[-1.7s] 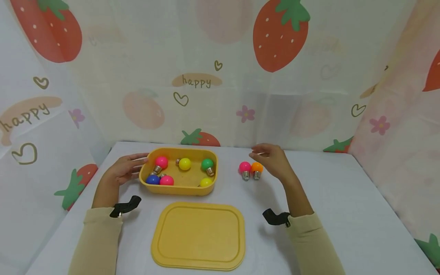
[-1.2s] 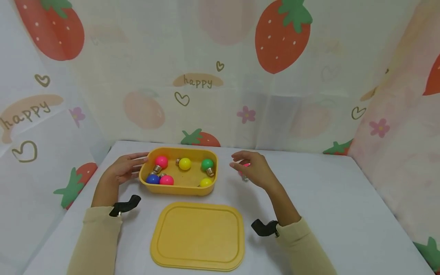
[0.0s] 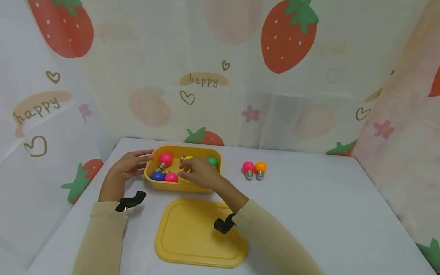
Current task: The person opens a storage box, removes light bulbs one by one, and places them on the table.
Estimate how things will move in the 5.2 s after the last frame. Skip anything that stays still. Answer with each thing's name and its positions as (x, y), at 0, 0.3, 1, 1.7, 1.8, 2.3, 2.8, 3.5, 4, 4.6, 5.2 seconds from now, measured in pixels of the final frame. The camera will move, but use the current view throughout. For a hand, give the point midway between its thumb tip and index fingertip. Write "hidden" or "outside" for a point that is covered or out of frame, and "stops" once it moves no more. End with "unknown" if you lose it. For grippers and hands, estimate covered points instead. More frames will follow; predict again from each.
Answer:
pink light bulb: (171, 178) (171, 178) (169, 176) (171, 176) (172, 175) (177, 171) (188, 167) (215, 164) (239, 156) (259, 155) (271, 159)
right hand: (179, 170) (176, 170) (172, 175) (172, 175) (173, 173) (177, 168) (187, 165) (212, 161) (235, 154) (254, 153) (266, 157)

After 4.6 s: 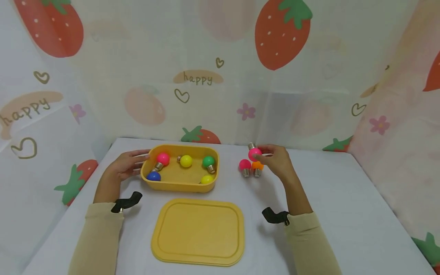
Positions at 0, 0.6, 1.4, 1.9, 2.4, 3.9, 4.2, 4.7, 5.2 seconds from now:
pink light bulb: (254, 154) (266, 157) (271, 169) (270, 171) (274, 169) stops
right hand: (251, 151) (262, 155) (266, 165) (264, 166) (269, 159) (229, 153) (215, 158) (191, 161) (170, 168)

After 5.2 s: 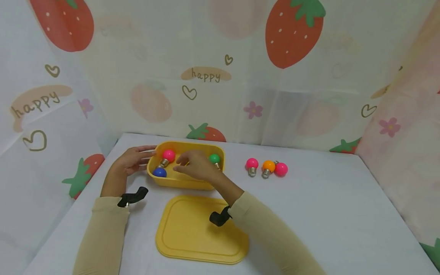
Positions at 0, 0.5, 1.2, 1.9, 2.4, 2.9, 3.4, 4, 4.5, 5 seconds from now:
blue light bulb: (159, 173) (159, 173) (157, 173) (159, 172) (169, 172) (181, 165) (194, 163) (219, 163) (237, 163) (251, 159)
right hand: (176, 165) (168, 168) (161, 171) (163, 173) (171, 170) (182, 164) (194, 162) (217, 161) (235, 161) (248, 158)

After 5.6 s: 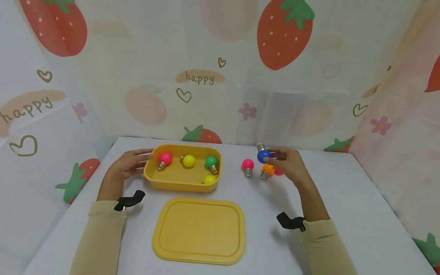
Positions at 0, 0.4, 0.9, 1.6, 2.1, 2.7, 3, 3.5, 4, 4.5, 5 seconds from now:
blue light bulb: (263, 155) (277, 155) (287, 157) (293, 164) (293, 170) stops
right hand: (260, 154) (271, 152) (282, 154) (288, 161) (289, 167) (288, 169) (290, 163) (289, 152) (267, 151) (244, 153) (217, 153)

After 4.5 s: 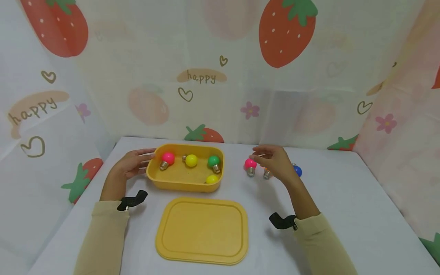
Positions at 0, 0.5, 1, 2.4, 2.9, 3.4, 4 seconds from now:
yellow light bulb: (190, 160) (190, 160) (190, 160) (188, 162) (188, 163) (196, 162) (209, 163)
right hand: (247, 153) (220, 152) (198, 152) (188, 160) (187, 161) (193, 160) (207, 162)

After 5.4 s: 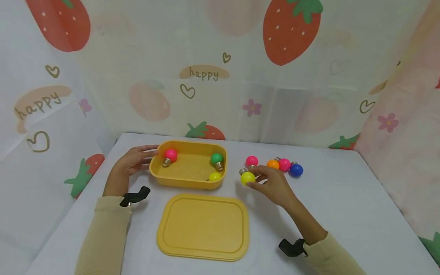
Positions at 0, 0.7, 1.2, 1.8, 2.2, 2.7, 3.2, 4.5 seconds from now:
yellow light bulb: (247, 178) (255, 186) stops
right hand: (243, 176) (251, 182) (253, 184) (254, 183) (258, 177) (239, 172) (214, 166) (178, 158)

